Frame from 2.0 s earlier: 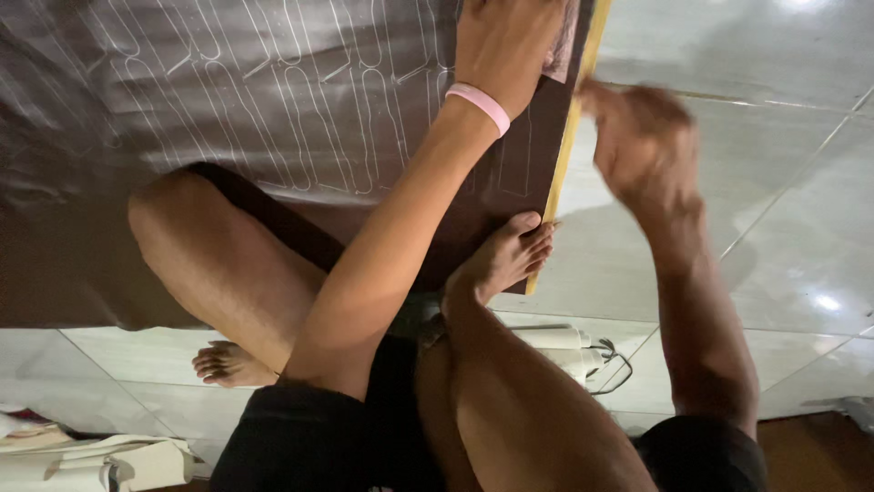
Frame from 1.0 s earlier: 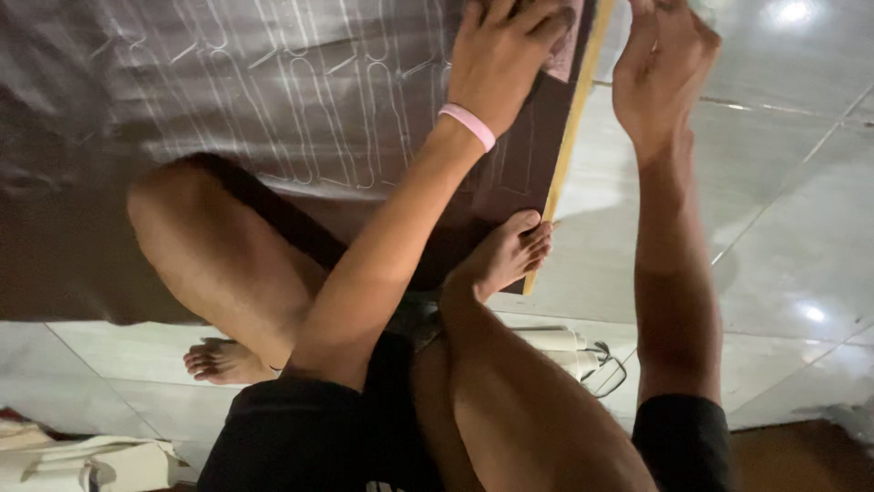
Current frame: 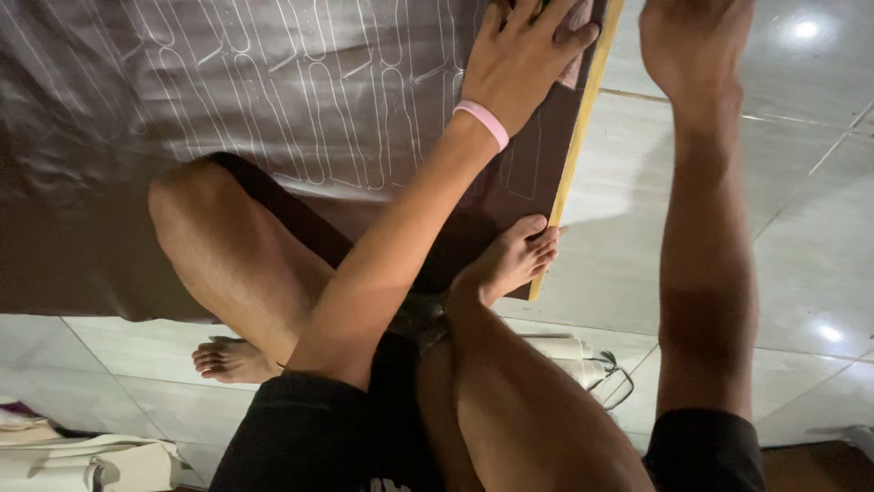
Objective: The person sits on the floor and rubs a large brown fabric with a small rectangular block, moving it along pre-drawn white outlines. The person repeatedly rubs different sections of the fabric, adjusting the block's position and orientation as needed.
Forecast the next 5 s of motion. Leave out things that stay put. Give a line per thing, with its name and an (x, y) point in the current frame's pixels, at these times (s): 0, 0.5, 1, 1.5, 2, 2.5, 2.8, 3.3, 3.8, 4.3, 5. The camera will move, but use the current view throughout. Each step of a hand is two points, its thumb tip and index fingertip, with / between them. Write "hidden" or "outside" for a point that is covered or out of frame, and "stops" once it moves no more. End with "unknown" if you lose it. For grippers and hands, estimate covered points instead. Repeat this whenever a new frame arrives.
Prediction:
pink tapered strap template with holes: (575, 44) (214, 116) outside (103, 246) (262, 254) (318, 272) (197, 367) (10, 255) (65, 124) (13, 119) (3, 115)
thin dark marking pen: hidden hidden hidden (96, 266) (252, 279) (311, 301) (189, 405) hidden hidden hidden hidden
left hand: (556, 48)/(585, 21) (215, 106)/(209, 105) outside (124, 256)/(96, 251) (279, 260)/(253, 252) (329, 300)/(301, 292) (216, 382)/(183, 382) (45, 274)/(12, 262) (70, 135)/(60, 121) (25, 171)/outside (41, 178)/outside
right hand: outside/(681, 2) (505, 178)/(507, 164) (390, 229)/(405, 183) (342, 214)/(365, 166) (591, 105)/(634, 55) (672, 122)/(707, 72) (739, 80)/(780, 29) (659, 86)/(700, 29) (256, 176)/(251, 152) (53, 173)/(25, 100) (46, 171)/(7, 100)

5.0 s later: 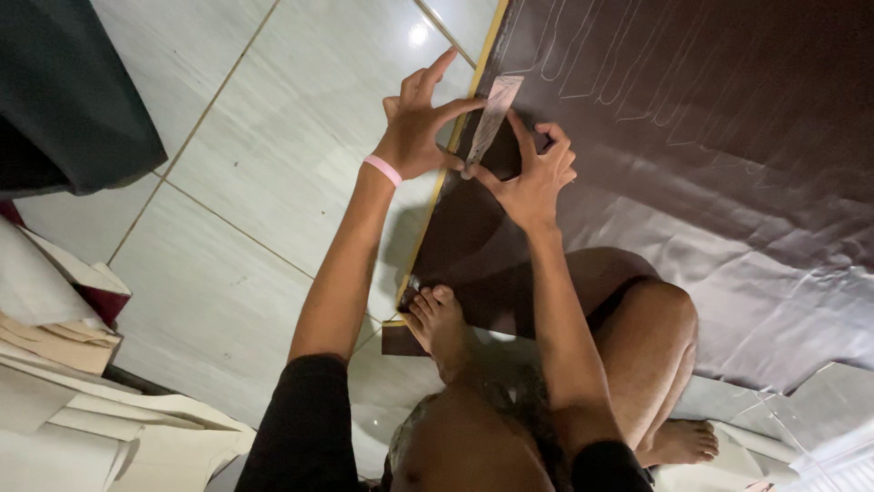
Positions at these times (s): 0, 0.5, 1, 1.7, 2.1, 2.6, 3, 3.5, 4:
pink tapered strap template with holes: (490, 122) (493, 120) (494, 116) (488, 114) (478, 128) (490, 104) (484, 118) stops
thin dark marking pen: hidden hidden hidden hidden (493, 87) (524, 85) (463, 185) (485, 172) (496, 167)
left hand: (459, 179)/(483, 113) (462, 178)/(488, 112) (470, 162)/(486, 105) (517, 162)/(504, 125) (453, 165)/(495, 117) (496, 136)/(499, 115) (474, 125)/(487, 110) (475, 128)/(486, 111) (466, 146)/(486, 112)
right hand: (468, 176)/(511, 118) (474, 175)/(513, 117) (476, 173)/(513, 117) (461, 181)/(449, 172) (504, 90)/(493, 82) (551, 90)/(536, 79) (489, 207)/(474, 202) (516, 191)/(499, 178) (516, 179)/(497, 166)

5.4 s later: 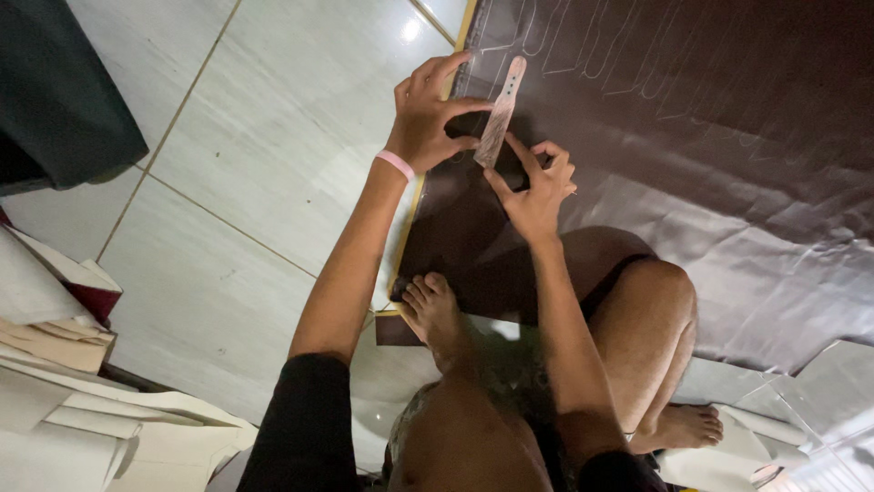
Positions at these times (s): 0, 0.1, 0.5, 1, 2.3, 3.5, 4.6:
pink tapered strap template with holes: (501, 113) (501, 114) (501, 111) (502, 114) (502, 117) (502, 100) outside
thin dark marking pen: hidden hidden hidden (584, 115) (495, 189) (532, 77) hidden
left hand: (479, 153)/(491, 115) (479, 153)/(491, 115) (479, 157)/(490, 117) (486, 153)/(512, 114) (496, 120)/(498, 115) (493, 135)/(509, 127) (594, 13)/outside
right hand: (486, 177)/(510, 139) (485, 176)/(510, 139) (485, 174)/(509, 137) (582, 118)/(584, 101) (515, 199)/(503, 179) (555, 88)/(548, 80) (553, 241)/(566, 237)

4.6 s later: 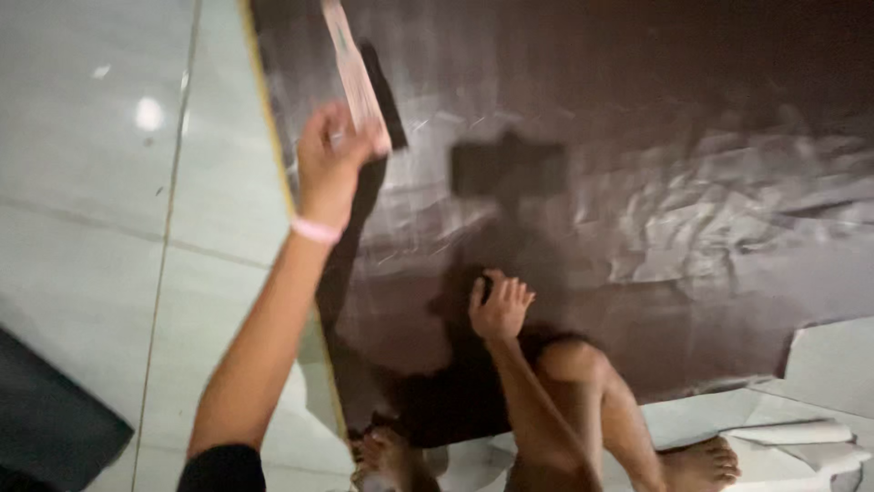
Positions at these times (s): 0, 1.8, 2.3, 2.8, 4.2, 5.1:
pink tapered strap template with holes: (356, 77) (426, 5) (426, 5) hidden hidden hidden
pink slant-ended strip template: hidden hidden hidden (582, 283) (538, 227) (497, 215)
left hand: (371, 127)/(358, 114) (438, 195)/(427, 181) (465, 182)/(451, 158) unknown
right hand: (481, 282)/(491, 274) outside unknown

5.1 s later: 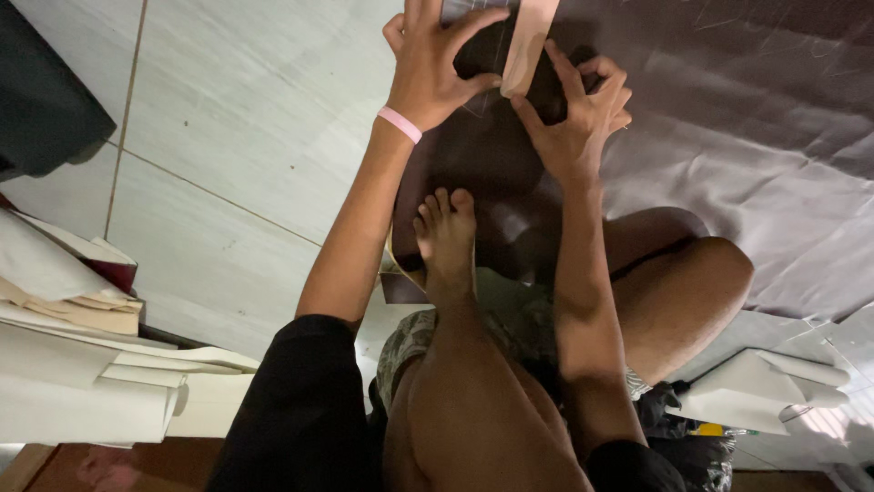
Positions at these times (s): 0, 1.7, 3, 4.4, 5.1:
pink slant-ended strip template: (530, 41) (528, 44) hidden (572, 62) (565, 58)
left hand: (505, 85)/(502, 19) (507, 80)/(545, 42) unknown
right hand: (511, 104)/(552, 50) (598, 8)/(577, 1) (628, 120)/(616, 115) (561, 123)/(586, 81) (592, 98)/(581, 93)

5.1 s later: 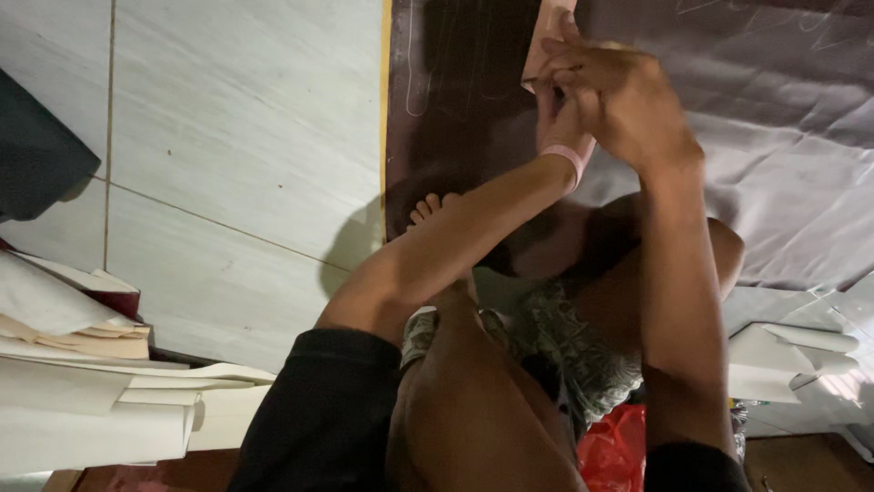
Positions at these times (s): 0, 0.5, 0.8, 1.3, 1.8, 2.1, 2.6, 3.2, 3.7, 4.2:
pink slant-ended strip template: (545, 41) (540, 37) (560, 46) (553, 50) (560, 45) (593, 46) (572, 54) (570, 50) (575, 59) (578, 67)
left hand: (543, 85)/(568, 61) (532, 59)/(562, 28) (553, 42)/(553, 20) (548, 47)/(543, 30) (553, 40)/(571, 12) (576, 143)/(573, 116) (528, 70)/(550, 43) (544, 85)/(550, 43) (572, 109)/(595, 84) (572, 91)/(600, 58)
right hand: (573, 79)/(561, 75) (639, 13)/outside (594, 127)/(578, 103) (591, 129)/(576, 120) (620, 140)/(604, 131) (595, 127)/(618, 90) (556, 123)/(588, 66) (556, 116)/(586, 62) (629, 91)/(623, 71) (619, 43)/(625, 34)

